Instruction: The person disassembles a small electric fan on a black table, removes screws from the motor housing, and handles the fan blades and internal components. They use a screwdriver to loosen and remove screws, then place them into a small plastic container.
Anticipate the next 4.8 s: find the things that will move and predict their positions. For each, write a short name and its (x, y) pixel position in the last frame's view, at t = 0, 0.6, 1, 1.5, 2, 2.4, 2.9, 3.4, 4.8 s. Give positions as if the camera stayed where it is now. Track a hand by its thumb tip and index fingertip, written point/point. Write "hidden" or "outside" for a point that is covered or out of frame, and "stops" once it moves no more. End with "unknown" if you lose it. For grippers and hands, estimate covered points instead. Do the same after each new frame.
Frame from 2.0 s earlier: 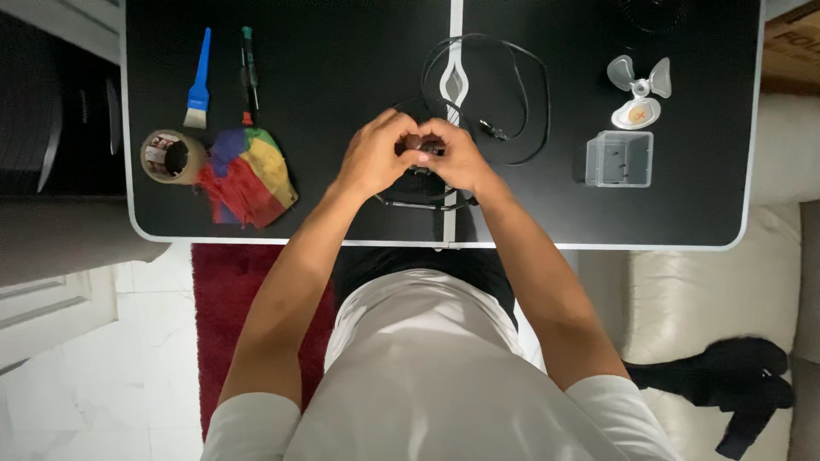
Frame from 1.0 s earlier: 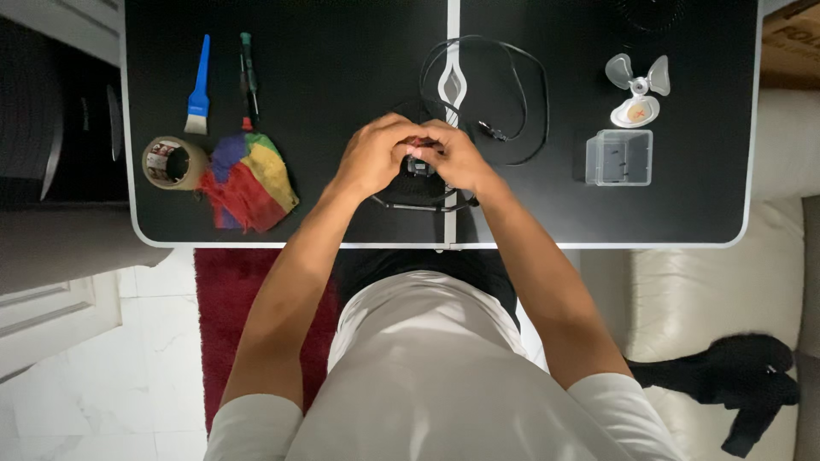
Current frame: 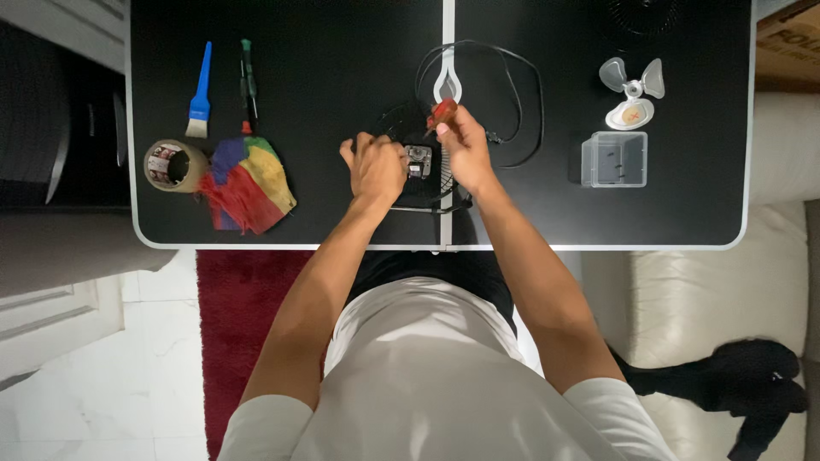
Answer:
stubby red-handled screwdriver: (439, 117) (442, 113) (442, 119) (444, 114) (420, 133) (412, 137) stops
left hand: (404, 160)/(403, 158) (402, 155)/(402, 156) (406, 156)/(403, 157) (406, 156)/(405, 154) (405, 135)/(405, 120) (416, 142)/(422, 127) (412, 144)/(424, 125) (416, 144)/(418, 123) (419, 142)/(425, 118)
right hand: (439, 125)/(433, 114) (440, 124)/(435, 116) (440, 130)/(437, 117) (440, 126)/(437, 115) (421, 146)/(415, 128) (412, 147)/(412, 137) (412, 154)/(411, 140) (410, 153)/(410, 129) (414, 152)/(412, 143)

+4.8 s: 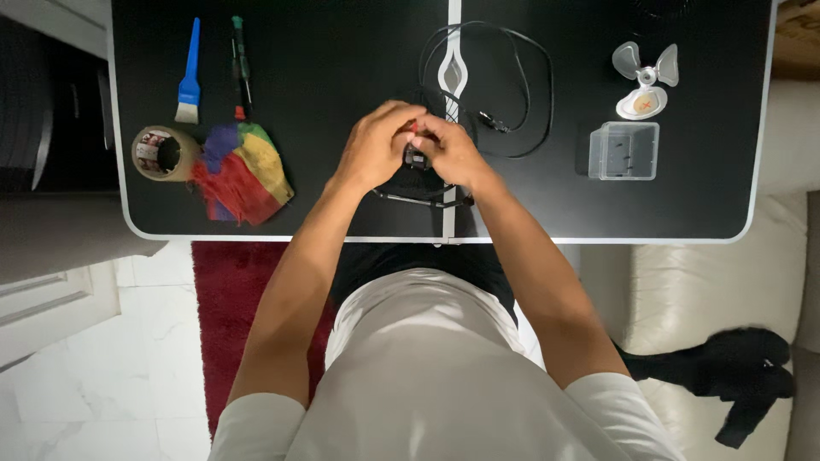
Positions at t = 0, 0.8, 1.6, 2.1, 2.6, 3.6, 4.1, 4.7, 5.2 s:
stubby red-handled screwdriver: (413, 128) (355, 153) (364, 140) (365, 138) (364, 146) (320, 173) (304, 189) (352, 139) (436, 133)
left hand: (417, 133)/(423, 108) (345, 122)/(350, 142) (380, 136)/(358, 133) (380, 134)/(359, 130) (380, 140)/(359, 138) (296, 151)/(310, 160) (280, 164)/(289, 170) (360, 139)/(342, 123) (441, 144)/(449, 113)
right hand: (412, 142)/(409, 133) (416, 144)/(409, 143) (409, 143)/(406, 141) (410, 142)/(400, 138) (410, 147)/(398, 137) (645, 143)/(645, 143) (624, 146)/(616, 139) (483, 156)/(494, 126) (451, 167)/(441, 131)

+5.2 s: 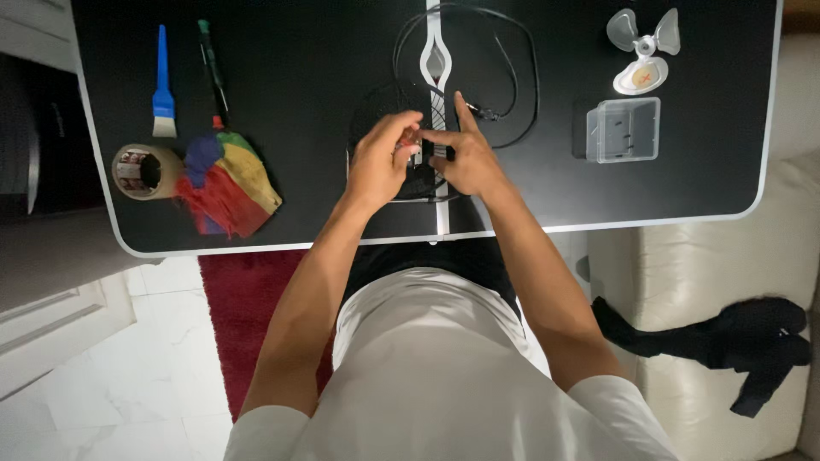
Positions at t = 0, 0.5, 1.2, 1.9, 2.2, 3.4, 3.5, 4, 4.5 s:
stubby red-handled screwdriver: (409, 136) (411, 138) (418, 138) (423, 139) (423, 129) (421, 126) (422, 124) (422, 126) (429, 126)
left hand: (415, 146)/(419, 115) (415, 149)/(423, 120) (410, 151)/(432, 136) (443, 146)/(414, 137) (453, 141)/(414, 138) (437, 134)/(417, 119) (434, 136)/(416, 118) (426, 138)/(415, 120) (437, 129)/(425, 112)
right hand: (432, 164)/(419, 129) (437, 165)/(419, 136) (451, 164)/(424, 137) (435, 156)/(426, 127) (422, 145)/(425, 121) (418, 144)/(418, 124) (421, 142)/(417, 124) (421, 144)/(421, 122) (420, 150)/(421, 122)

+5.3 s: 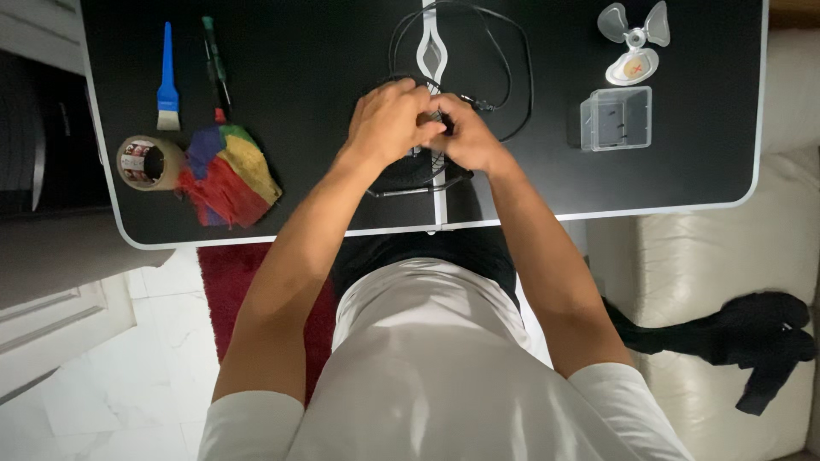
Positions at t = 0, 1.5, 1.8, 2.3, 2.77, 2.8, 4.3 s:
left hand: (440, 127)/(426, 108) (437, 132)/(430, 108) (425, 134)/(446, 113) (437, 137)/(428, 117) (418, 136)/(445, 110) (414, 136)/(448, 109) (432, 130)/(417, 114)

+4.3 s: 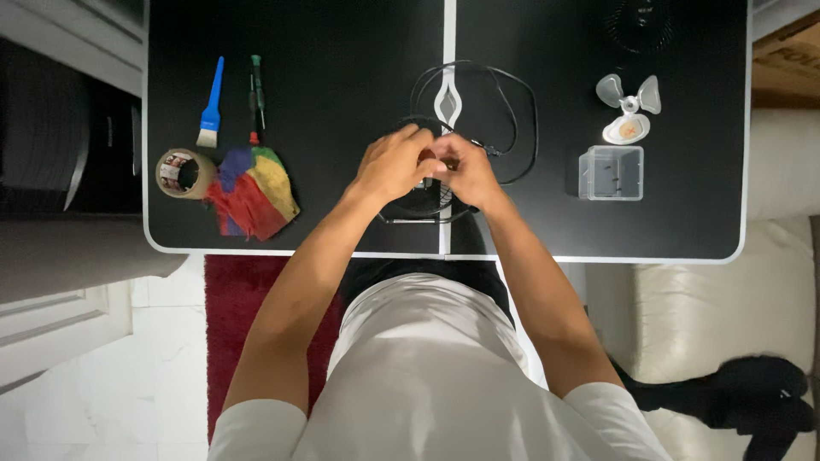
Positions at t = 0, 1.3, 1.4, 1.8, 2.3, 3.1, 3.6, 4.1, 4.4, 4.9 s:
left hand: (441, 166)/(428, 152) (435, 167)/(433, 146) (437, 162)/(440, 137) (439, 166)/(440, 144) (435, 157)/(450, 150) (435, 165)/(443, 144) (438, 164)/(445, 145) (439, 159)/(449, 145) (438, 161)/(455, 146) (436, 165)/(442, 143)
right hand: (427, 169)/(431, 150) (427, 171)/(436, 138) (426, 167)/(436, 134) (427, 169)/(435, 130) (429, 167)/(440, 127) (428, 173)/(439, 135) (428, 169)/(437, 133) (430, 170)/(439, 136) (428, 171)/(437, 140) (430, 171)/(443, 141)

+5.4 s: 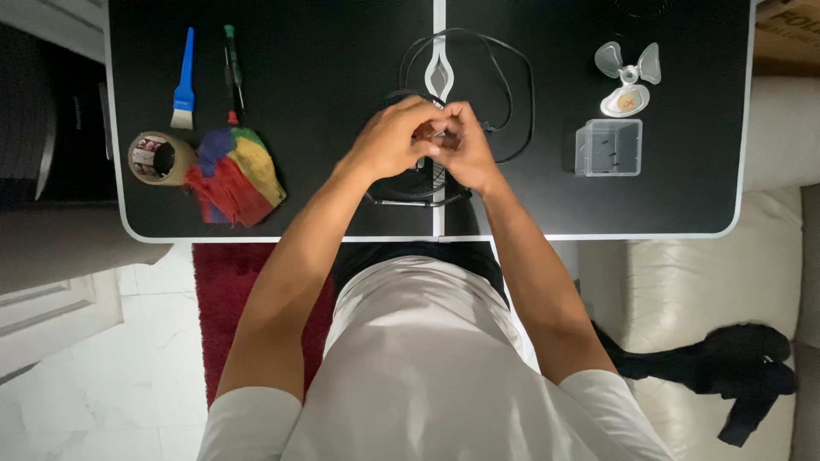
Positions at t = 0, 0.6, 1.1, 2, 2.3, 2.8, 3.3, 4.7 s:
stubby red-handled screwdriver: (425, 132) (430, 133) (428, 135) (430, 133) (406, 116) (352, 149) (359, 156) (303, 175)
left hand: (437, 148)/(448, 114) (435, 149)/(433, 128) (432, 139)/(451, 125) (439, 150)/(429, 131) (427, 114)/(401, 113) (324, 127)/(341, 141) (329, 131)/(345, 147) (273, 160)/(292, 167)
right hand: (425, 147)/(439, 117) (425, 150)/(441, 121) (425, 147)/(440, 119) (431, 151)/(441, 120) (432, 152)/(433, 141) (420, 150)/(425, 146) (427, 156)/(425, 148) (606, 143)/(605, 139)

